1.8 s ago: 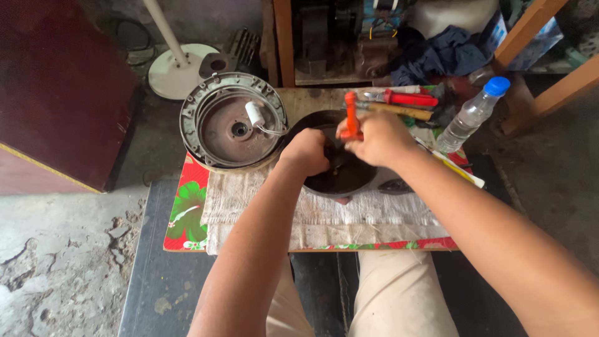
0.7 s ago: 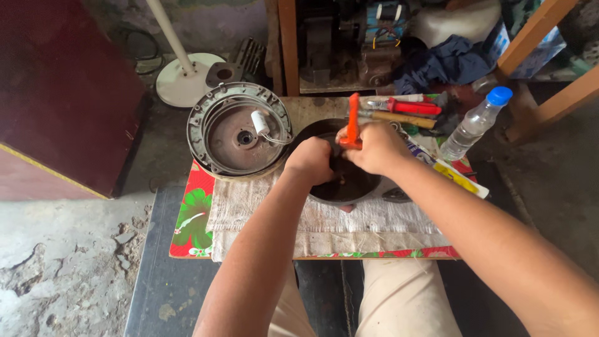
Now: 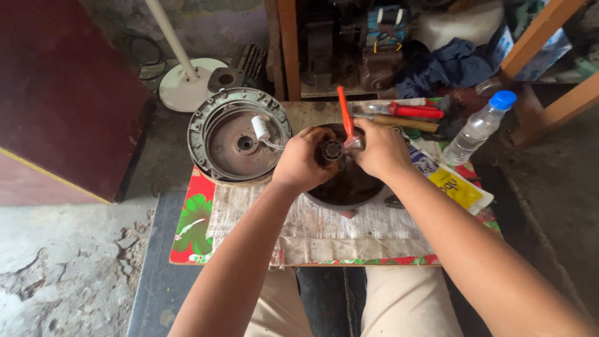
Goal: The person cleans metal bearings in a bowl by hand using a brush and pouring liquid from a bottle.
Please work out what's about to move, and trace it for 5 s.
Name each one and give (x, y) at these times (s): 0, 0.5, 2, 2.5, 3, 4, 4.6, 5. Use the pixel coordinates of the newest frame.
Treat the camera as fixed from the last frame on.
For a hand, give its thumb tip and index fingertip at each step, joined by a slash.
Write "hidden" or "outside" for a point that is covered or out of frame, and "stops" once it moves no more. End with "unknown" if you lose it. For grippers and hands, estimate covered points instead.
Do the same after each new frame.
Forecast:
metal ball bearing: (332, 150) (341, 149) (333, 175) (339, 159) (366, 118) (344, 145) (338, 149) (335, 150)
left hand: (334, 164)/(332, 134) (338, 164)/(341, 138) (304, 99)/(323, 91) (303, 112)/(325, 101) (319, 121)/(357, 116) (340, 132)/(345, 140) (335, 147)/(335, 135) (328, 155)/(332, 134)
right hand: (351, 151)/(355, 126) (343, 149)/(353, 128) (337, 169)/(335, 148) (343, 154)/(346, 142) (366, 116)/(387, 108) (351, 149)/(355, 137) (362, 145)/(367, 134) (349, 159)/(345, 146)

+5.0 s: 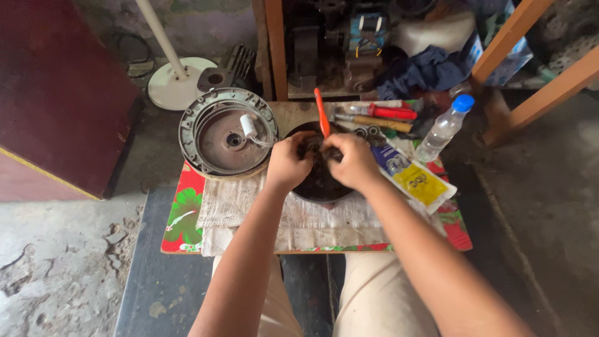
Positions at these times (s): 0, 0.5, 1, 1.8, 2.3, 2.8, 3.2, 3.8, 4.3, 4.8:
metal ball bearing: (316, 150) (320, 151) (320, 151) (314, 146) (327, 149) (325, 153) (326, 150) (331, 119) (323, 146) (336, 133)
left hand: (310, 154)/(314, 134) (315, 158)/(319, 135) (315, 151)/(315, 138) (320, 154)/(314, 137) (313, 154)/(318, 143) (315, 166)/(323, 139) (305, 121)/(307, 97) (295, 122)/(320, 109) (298, 115)/(321, 104) (302, 116)/(297, 110)
right hand: (329, 158)/(325, 146) (324, 160)/(324, 143) (323, 165)/(323, 140) (325, 160)/(321, 143) (329, 147)/(329, 140) (327, 153)/(333, 129) (326, 150)/(327, 127) (333, 118)/(351, 109) (325, 141)/(327, 128) (337, 130)/(348, 114)

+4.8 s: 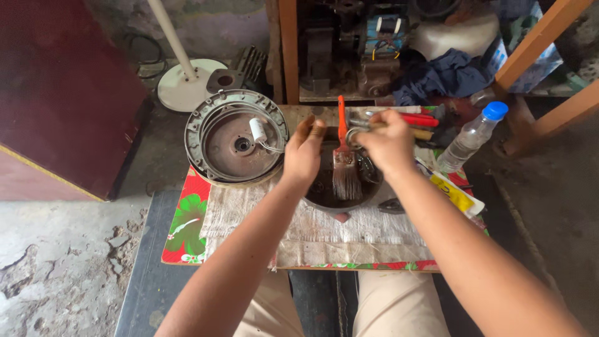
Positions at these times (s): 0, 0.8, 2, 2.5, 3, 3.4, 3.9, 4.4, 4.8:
orange-handled paintbrush: (343, 147) (361, 128) (356, 130) stops
metal ball bearing: (355, 138) hidden hidden hidden hidden hidden hidden hidden (330, 185)
metal ball bearing: hidden hidden hidden hidden (337, 158) (339, 156) (353, 145) (349, 143) (351, 122)
left hand: (321, 119)/(314, 112) (322, 180)/(319, 170) (328, 179)/(330, 169) (338, 177)/(333, 163) (332, 162)/(336, 151) (333, 159)/(338, 148) (344, 157)/(348, 136) (334, 127)/(332, 106) (313, 123)/(330, 116)
right hand: (356, 134)/(368, 118) (349, 168)/(346, 150) (353, 165)/(346, 152) (348, 170)/(341, 149) (343, 175)/(343, 144) (343, 171)/(344, 147) (351, 151)/(360, 131) (350, 139)/(355, 129) (359, 115)/(369, 114)

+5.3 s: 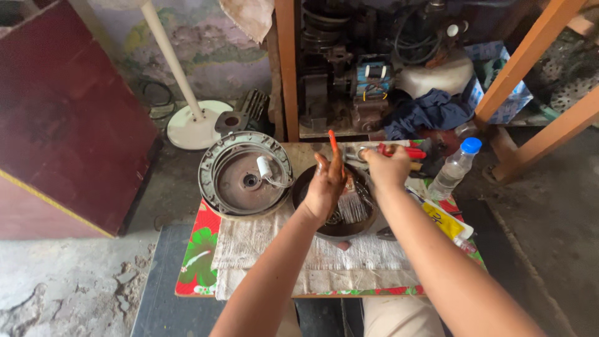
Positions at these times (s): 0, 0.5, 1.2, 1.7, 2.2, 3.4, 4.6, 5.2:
clear plastic bottle: (451, 171) (451, 171) (451, 171) (451, 171) (451, 171) (451, 175) (405, 191) (404, 183)
metal ball bearing: (364, 154) (345, 174) (360, 161) (336, 196) (338, 196) hidden (326, 208) (326, 208)
left hand: (310, 148)/(348, 142) (307, 148)/(334, 138) (306, 155)/(328, 146) (324, 200)/(332, 177) (335, 202)/(337, 185) (336, 211)/(328, 202) (384, 171)/(376, 143) (387, 140)/(375, 158)
right hand: (365, 149)/(378, 146) (346, 173)/(348, 169) (364, 157)/(373, 147) (338, 203)/(341, 186) (345, 195)/(345, 182) (448, 139)/(494, 135) (365, 180)/(368, 162) (375, 162)/(389, 162)

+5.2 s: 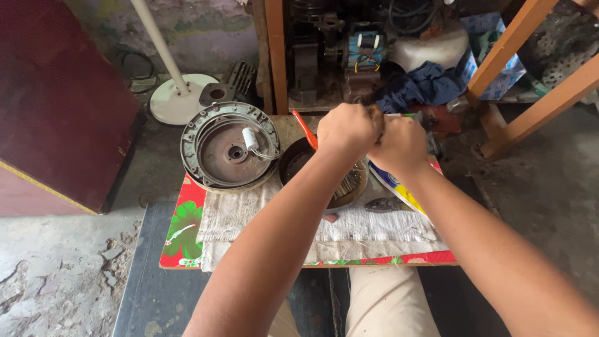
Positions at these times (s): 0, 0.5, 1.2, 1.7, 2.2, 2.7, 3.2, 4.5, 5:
clear plastic bottle: (391, 154) (396, 151) (407, 147) (439, 145) (427, 140) (403, 148) (395, 148) (375, 159) (377, 156)
metal ball bearing: (322, 191) (322, 191) (322, 191) (322, 191) (325, 179) (328, 168) (330, 156) stops
left hand: (376, 110)/(363, 130) (391, 124)/(387, 107) (332, 133)/(331, 128) (278, 182)/(278, 174) (329, 186)/(321, 169) (326, 189)/(315, 180) (334, 166)/(322, 158) (302, 140)/(328, 138) (302, 138)/(328, 135)
right hand: (364, 134)/(378, 135) (366, 139)/(380, 137) (403, 120)/(410, 124) (434, 121)/(439, 123) (424, 114)/(428, 116) (392, 128)/(394, 129) (374, 149)/(381, 134) (361, 168)/(356, 152) (363, 167)/(357, 155)

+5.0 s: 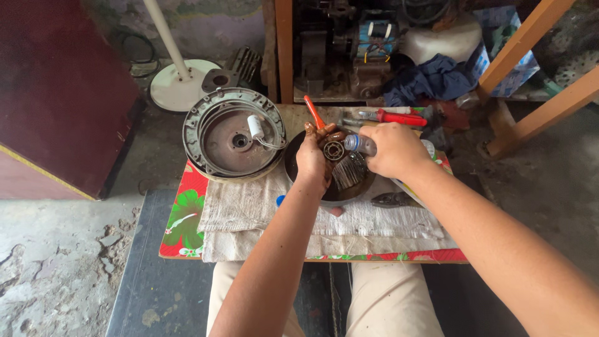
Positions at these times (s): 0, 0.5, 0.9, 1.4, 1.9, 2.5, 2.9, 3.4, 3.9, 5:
left hand: (307, 127)/(334, 126) (309, 128)/(335, 128) (309, 129)/(336, 128) (309, 128)/(337, 129) (316, 130)/(343, 131) (335, 145)/(344, 132) (337, 145)/(334, 150) (337, 147)/(346, 152) (329, 130)/(342, 141) (318, 126)/(347, 143)
right hand: (371, 159)/(365, 146) (374, 161)/(366, 149) (375, 162)/(366, 149) (376, 161)/(368, 149) (375, 162)/(364, 144) (373, 161)/(363, 144) (374, 158)/(368, 131) (373, 160)/(368, 137) (369, 164)/(362, 144) (372, 169)/(359, 144)

